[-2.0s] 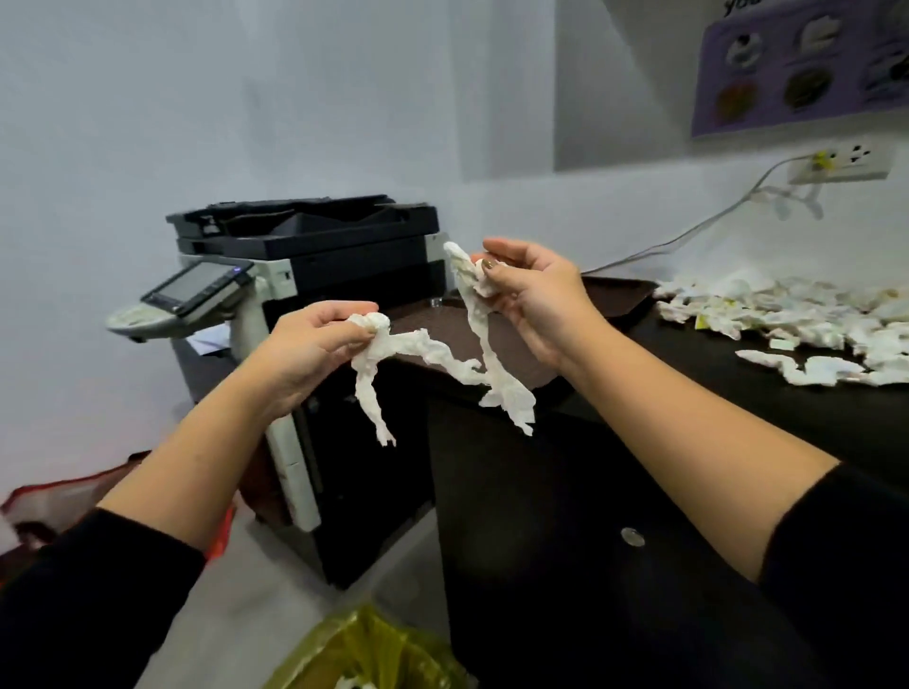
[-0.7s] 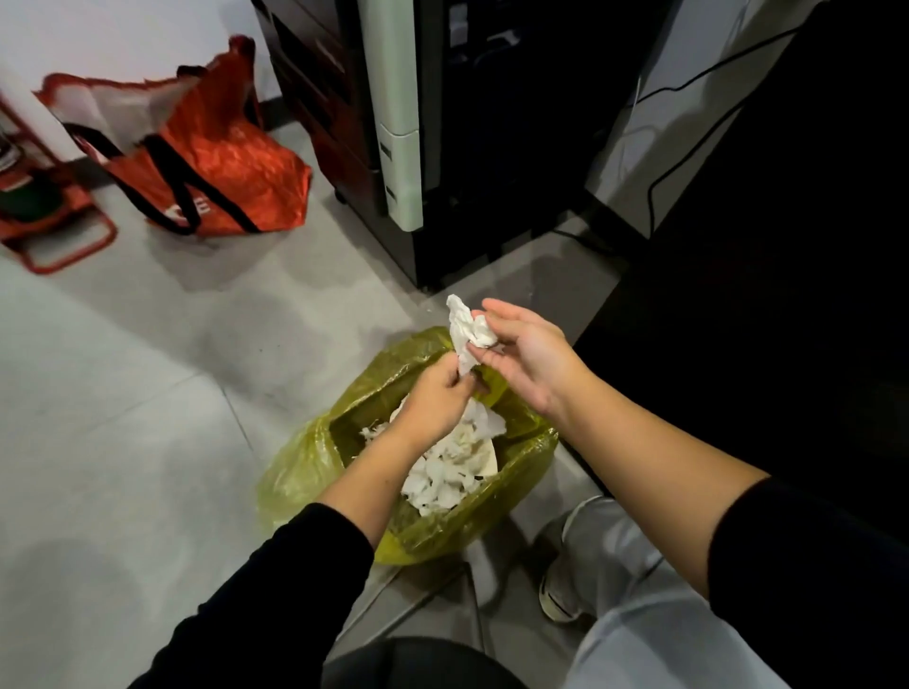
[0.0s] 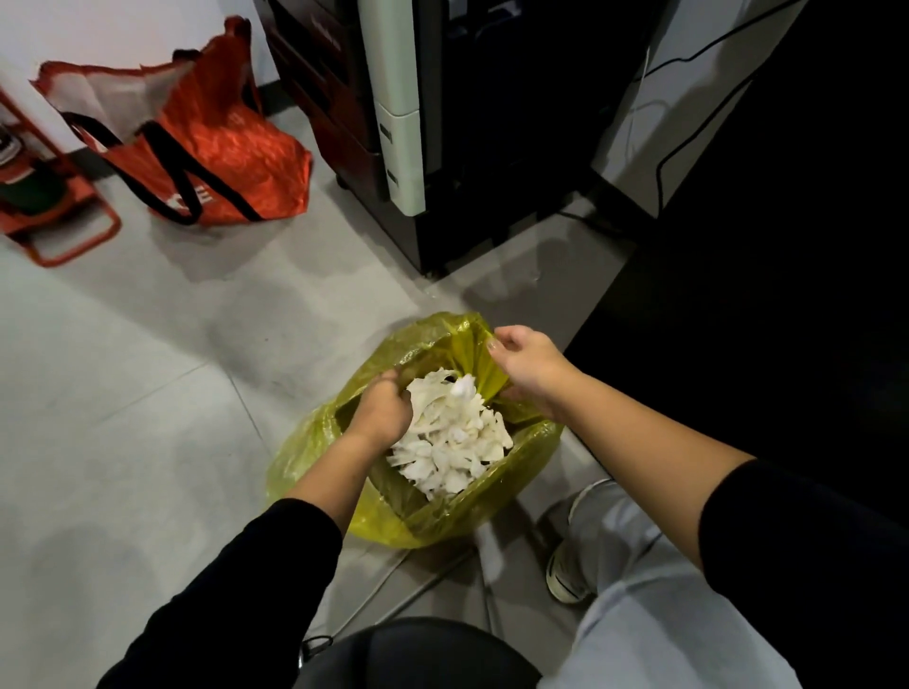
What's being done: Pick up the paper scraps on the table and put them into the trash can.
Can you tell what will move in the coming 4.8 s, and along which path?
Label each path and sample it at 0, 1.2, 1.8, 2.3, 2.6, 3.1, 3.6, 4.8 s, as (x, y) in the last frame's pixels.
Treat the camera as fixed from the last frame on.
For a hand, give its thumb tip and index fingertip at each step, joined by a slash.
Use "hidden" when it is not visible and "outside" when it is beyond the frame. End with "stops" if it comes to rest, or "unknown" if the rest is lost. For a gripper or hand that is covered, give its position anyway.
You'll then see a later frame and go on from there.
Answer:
small white tissue scrap: hidden hidden outside hidden hidden (705, 318) (418, 408) hidden
small white tissue scrap: hidden hidden outside hidden hidden (854, 259) (549, 393) hidden

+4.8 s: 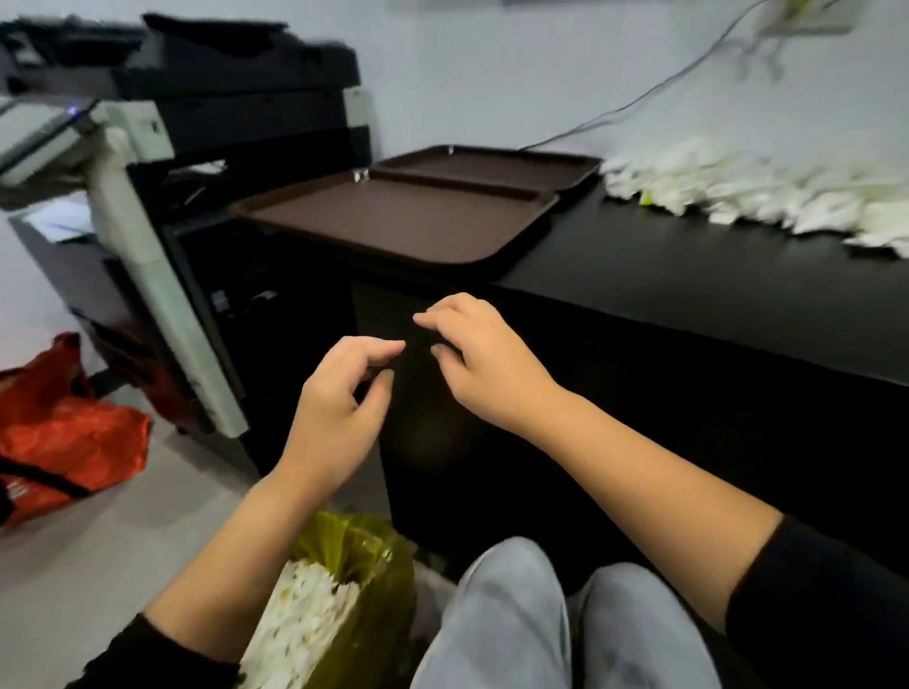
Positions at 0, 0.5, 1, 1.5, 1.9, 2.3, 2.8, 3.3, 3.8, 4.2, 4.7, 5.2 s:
white plastic spoon with tissue: outside outside outside outside (800, 113) (483, 124) (253, 390) (261, 499) (313, 517) hidden hidden hidden
small crumpled paper scrap: hidden hidden (899, 249) (842, 234) (693, 197) (410, 198) (234, 487) hidden hidden hidden hidden hidden
left hand: (388, 373)/(404, 344) (730, 261)/(759, 238) outside (850, 239)/(867, 223) (703, 205)/(719, 182) (425, 207)/(435, 170) (242, 490)/(237, 468) (266, 516)/(263, 511) (222, 609)/(230, 588) (219, 579)/(227, 569) (326, 396)/(342, 376) (728, 252)/(756, 227)
right hand: (436, 344)/(414, 311) (873, 242)/(857, 199) outside outside (831, 163)/(809, 147) (507, 176)/(491, 171) (287, 419)/(278, 423) (270, 520)/(273, 520) (340, 529)/(331, 535) (312, 519)/(310, 496) (356, 375)/(337, 348) (831, 236)/(816, 209)

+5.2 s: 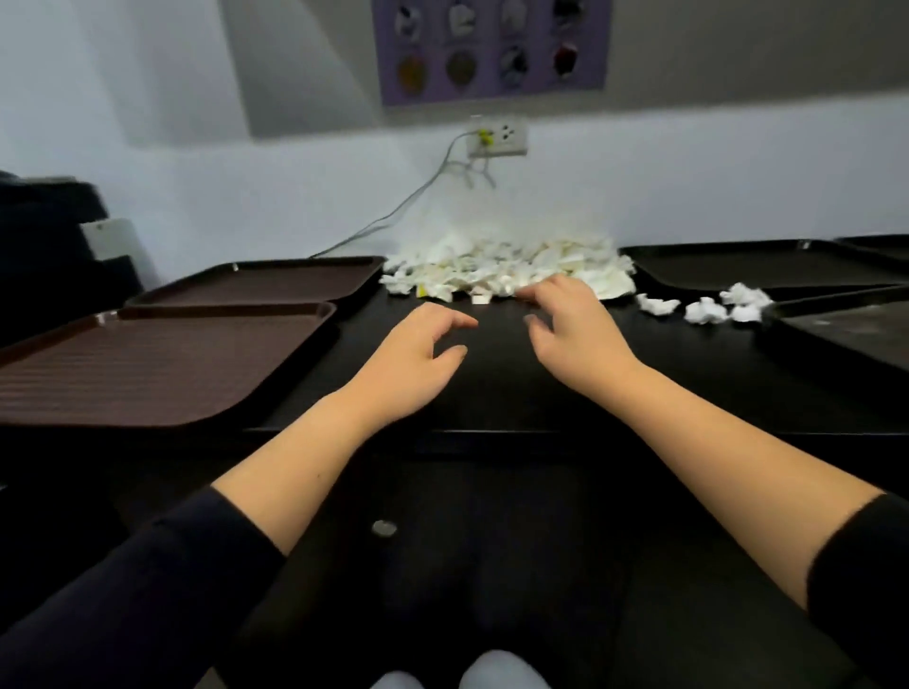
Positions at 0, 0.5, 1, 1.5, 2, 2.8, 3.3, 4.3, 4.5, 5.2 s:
small white tissue wad: (656, 304) (656, 304) (624, 317) (481, 370) (99, 593) outside hidden hidden hidden hidden
crumpled white tissue wads: (706, 311) (706, 311) (675, 316) (546, 367) (172, 539) outside hidden hidden hidden hidden
white tissue wad: (746, 296) (746, 296) (746, 296) (746, 296) (746, 296) (746, 296) (746, 296) (746, 296) (746, 296) (702, 295)
left hand: (465, 346)/(480, 320) (656, 319)/(665, 285) (627, 316)/(639, 304) (487, 377)/(500, 360) (119, 601)/(143, 560) outside outside (482, 349)/(502, 336) (560, 338)/(572, 307) (604, 298)/(596, 287)
right hand: (534, 317)/(520, 296) (684, 306)/(704, 284) (673, 325)/(672, 316) (554, 368)/(519, 355) (177, 540)/(133, 532) outside outside (569, 319)/(555, 298) (676, 317)/(671, 289) (702, 306)/(714, 287)

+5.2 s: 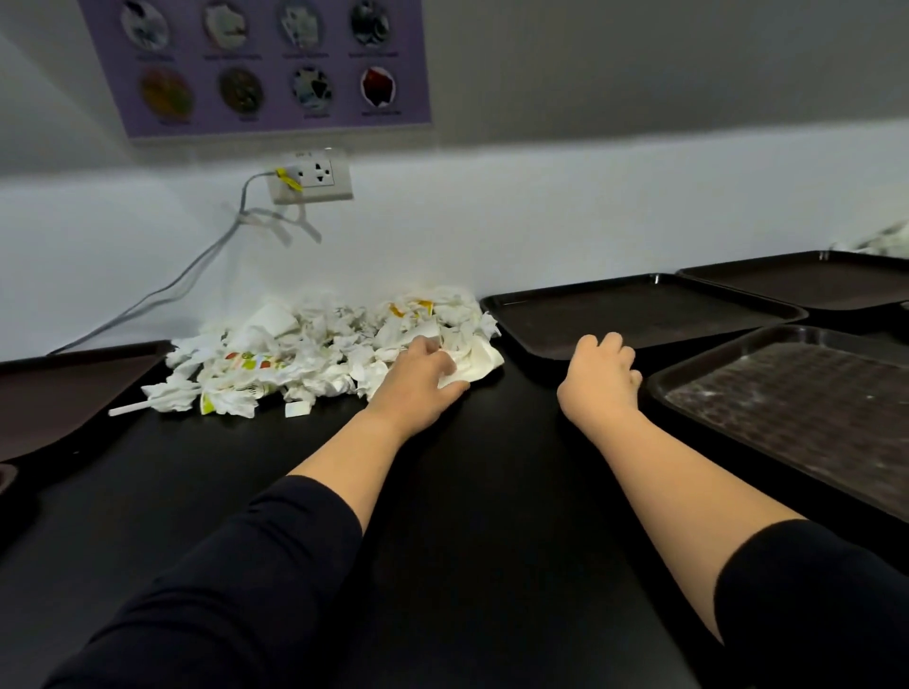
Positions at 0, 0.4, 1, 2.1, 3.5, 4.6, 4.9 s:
white tissue wad: (575, 377) (550, 376) (513, 380) hidden hidden hidden hidden
folded white paper napkin: (469, 362) (468, 364) (445, 406) (9, 543) outside outside outside
left hand: (465, 382)/(456, 365) (427, 396)/(438, 399) (430, 423)/(403, 372) outside unknown
right hand: (579, 379)/(588, 353) (566, 391)/(553, 370) (516, 380)/(492, 354) outside/(68, 472) unknown

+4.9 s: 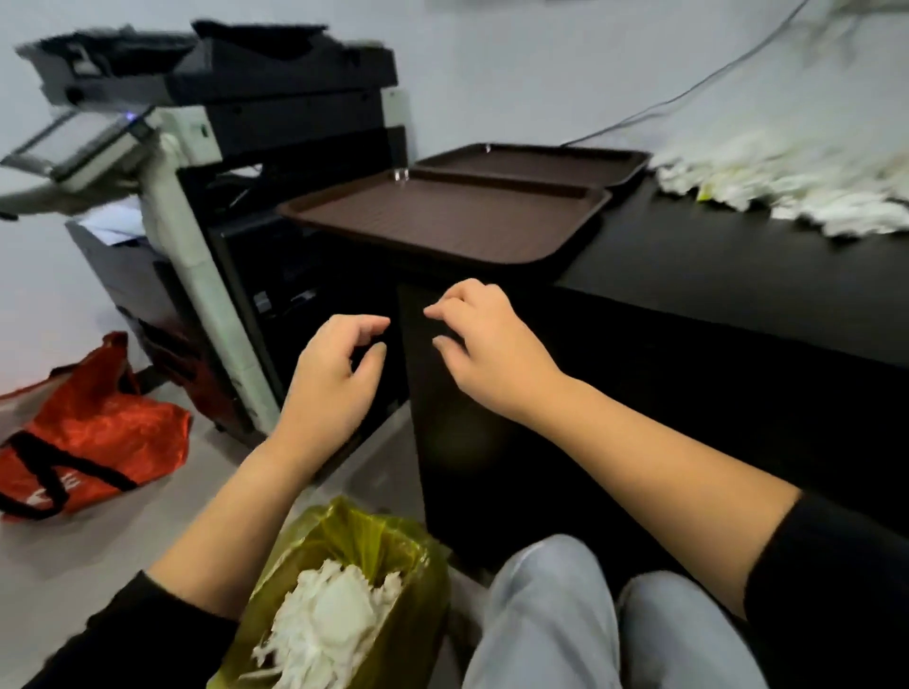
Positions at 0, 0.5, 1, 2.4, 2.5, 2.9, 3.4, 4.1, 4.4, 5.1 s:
crumpled white tissue: hidden hidden (831, 226) (385, 321) (335, 396) (278, 573) hidden hidden hidden hidden
small crumpled white tissue: hidden hidden (864, 218) (445, 268) (373, 334) (347, 493) (339, 527) hidden hidden hidden
left hand: (383, 344)/(392, 320) (736, 244)/(750, 217) (848, 232)/(852, 216) (393, 325)/(389, 288) (340, 388)/(336, 364) (284, 567)/(283, 556) (258, 583)/(249, 559) (287, 508)/(290, 490) (369, 401)/(377, 377) (751, 246)/(754, 204)
right hand: (433, 334)/(422, 302) (803, 217)/(799, 188) (881, 232)/(860, 182) (451, 268)/(430, 251) (380, 329)/(359, 319) (348, 492)/(341, 484) (341, 534)/(345, 516) (354, 477)/(348, 454) (412, 360)/(396, 331) (799, 213)/(790, 185)

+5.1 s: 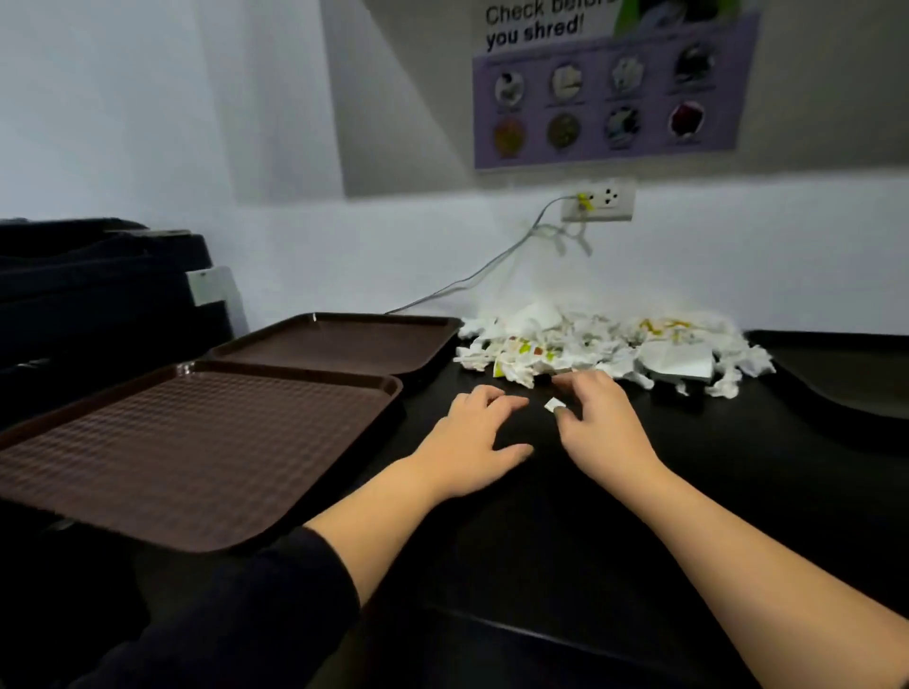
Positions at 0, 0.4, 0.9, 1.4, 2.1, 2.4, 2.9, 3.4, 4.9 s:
long ragged white tissue: hidden (575, 360) (562, 373) (576, 363) (542, 368) (332, 409) outside outside hidden
left hand: (529, 444)/(527, 395) (562, 399)/(563, 376) (577, 398)/(554, 376) (559, 387)/(559, 384) (489, 354)/(494, 343) (287, 405)/(298, 357) outside outside outside
right hand: (560, 409)/(550, 379) (576, 384)/(568, 343) (591, 377)/(578, 371) (584, 360)/(579, 352) (556, 366)/(549, 361) (362, 408)/(348, 397) outside outside outside

